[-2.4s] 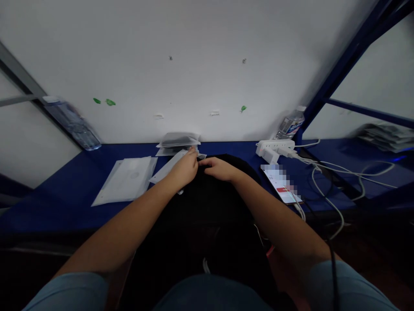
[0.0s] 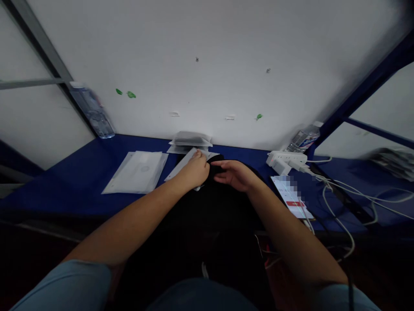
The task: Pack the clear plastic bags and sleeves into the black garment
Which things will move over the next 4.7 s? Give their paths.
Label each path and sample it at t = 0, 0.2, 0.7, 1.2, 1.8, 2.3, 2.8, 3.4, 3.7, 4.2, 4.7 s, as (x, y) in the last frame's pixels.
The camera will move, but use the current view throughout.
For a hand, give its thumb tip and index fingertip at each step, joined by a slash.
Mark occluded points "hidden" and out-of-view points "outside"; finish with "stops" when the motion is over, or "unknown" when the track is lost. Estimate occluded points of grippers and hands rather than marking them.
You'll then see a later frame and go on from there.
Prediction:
frosted clear plastic bag: (185, 165) (186, 165) (187, 165) (196, 166) (194, 163) (197, 163) (196, 163) (197, 161) (201, 160) stops
left hand: (205, 163)/(206, 155) (208, 164)/(212, 155) (215, 170)/(213, 159) (197, 195)/(213, 173) (202, 180)/(213, 170) (203, 183)/(217, 172) (207, 180)/(213, 165) (203, 180)/(216, 166) (201, 177)/(215, 165) (199, 177)/(214, 168) (198, 173)/(211, 165)
right hand: (220, 168)/(214, 163) (216, 173)/(208, 164) (217, 168)/(216, 165) (218, 166)/(215, 162) (216, 177)/(205, 173) (217, 173)/(209, 165) (210, 182)/(208, 176) (206, 180)/(207, 185) (212, 171)/(211, 176) (211, 172)/(210, 177) (216, 167)/(215, 157)

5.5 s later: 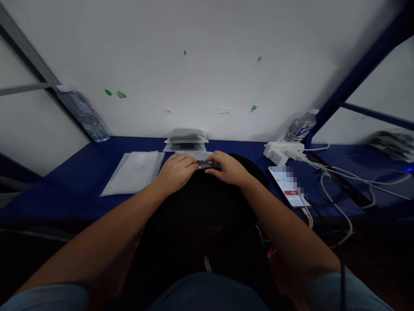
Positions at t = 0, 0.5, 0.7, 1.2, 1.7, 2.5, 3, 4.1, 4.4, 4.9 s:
frosted clear plastic bag: (196, 159) (196, 160) (197, 159) (196, 158) (193, 158) (199, 152) (226, 143) stops
left hand: (197, 167)/(199, 168) (201, 171)/(200, 173) (201, 170)/(200, 172) (198, 168)/(198, 171) (190, 162)/(192, 164) (189, 156)/(198, 146) (225, 143)/(229, 138) (202, 187)/(201, 171) stops
right hand: (206, 171)/(206, 165) (208, 165)/(207, 162) (207, 168)/(205, 164) (201, 169)/(204, 172) (218, 161)/(221, 167) (215, 186)/(213, 164) (213, 187)/(209, 165) (215, 184)/(213, 165) (218, 185)/(221, 167) (219, 184)/(221, 167)

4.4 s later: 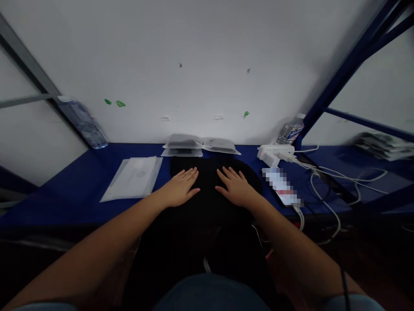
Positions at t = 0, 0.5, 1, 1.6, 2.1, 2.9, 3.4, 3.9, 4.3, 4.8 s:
black garment: (206, 196) (206, 196) (206, 196) (206, 196) (205, 195) (205, 191) (200, 187) (203, 182) stops
left hand: (199, 190)/(199, 173) (198, 190)/(198, 174) (196, 218)/(205, 194) (192, 210)/(204, 203) (193, 194)/(195, 204) (164, 209)/(173, 202) (165, 170)/(166, 168) (175, 154)/(174, 151) (192, 175)/(194, 170) (193, 174)/(194, 168)
right hand: (215, 187)/(217, 171) (215, 187)/(217, 170) (218, 192)/(214, 179) (214, 199)/(212, 183) (217, 211)/(208, 190) (241, 199)/(228, 191) (233, 168)/(229, 168) unknown

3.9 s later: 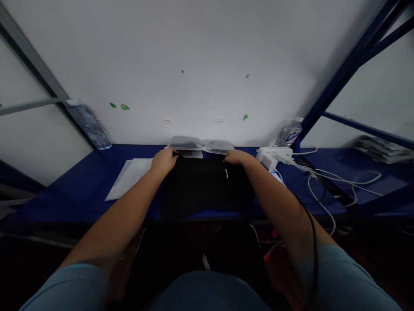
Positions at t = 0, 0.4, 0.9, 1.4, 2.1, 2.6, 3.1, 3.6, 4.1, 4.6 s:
left hand: (177, 155)/(176, 152) (193, 175)/(195, 171) (194, 175)/(195, 169) (183, 161)/(183, 162) (191, 182)/(198, 175) (181, 172)/(192, 165) (189, 193)/(194, 178) (201, 184)/(205, 174) (197, 182)/(199, 171) (196, 179)/(198, 169)

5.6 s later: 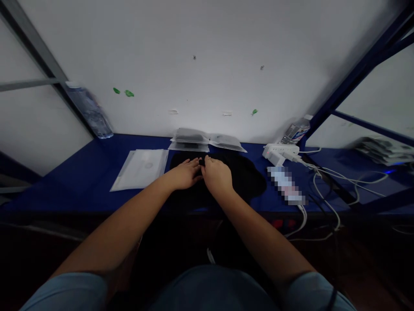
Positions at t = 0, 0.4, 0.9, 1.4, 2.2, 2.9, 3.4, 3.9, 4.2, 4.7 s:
black garment: (207, 180) (204, 178) (210, 178) (211, 177) (203, 174) (197, 173) (204, 178) (212, 179) stops
left hand: (202, 178)/(204, 168) (194, 162)/(201, 154) (205, 175)/(210, 164) (204, 174)/(210, 164) (192, 168)/(194, 160) (180, 157)/(186, 153) (201, 169)/(204, 156) (204, 169)/(206, 159) (207, 172)/(209, 161) (205, 171)/(209, 162)
right hand: (204, 166)/(203, 158) (210, 171)/(207, 164) (226, 166)/(225, 158) (220, 166)/(228, 158) (216, 161)/(212, 156) (207, 156)/(201, 152) (204, 169)/(205, 157) (217, 172)/(218, 160) stops

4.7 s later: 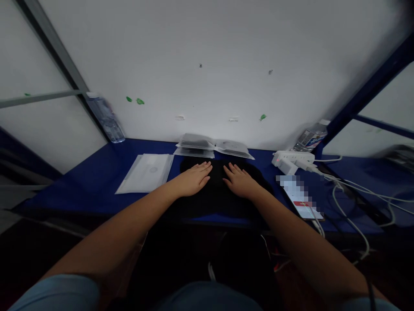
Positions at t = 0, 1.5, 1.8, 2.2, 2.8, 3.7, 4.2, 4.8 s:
frosted clear plastic bag: (147, 173) (147, 169) (149, 167) (189, 167) (180, 175) (191, 174) (186, 173) (188, 176)
left hand: (209, 178)/(213, 168) (164, 173)/(161, 176) (164, 170)/(161, 175) (195, 173)/(194, 177) (196, 179)/(199, 174) (204, 167)/(203, 172) (204, 164)/(202, 172) (204, 166)/(203, 168)
right hand: (224, 179)/(224, 167) (209, 189)/(199, 171) (209, 184)/(201, 173) (227, 173)/(222, 167) (221, 175)/(221, 169) (218, 177)/(215, 162) (215, 179)/(210, 172) (220, 164)/(217, 161)

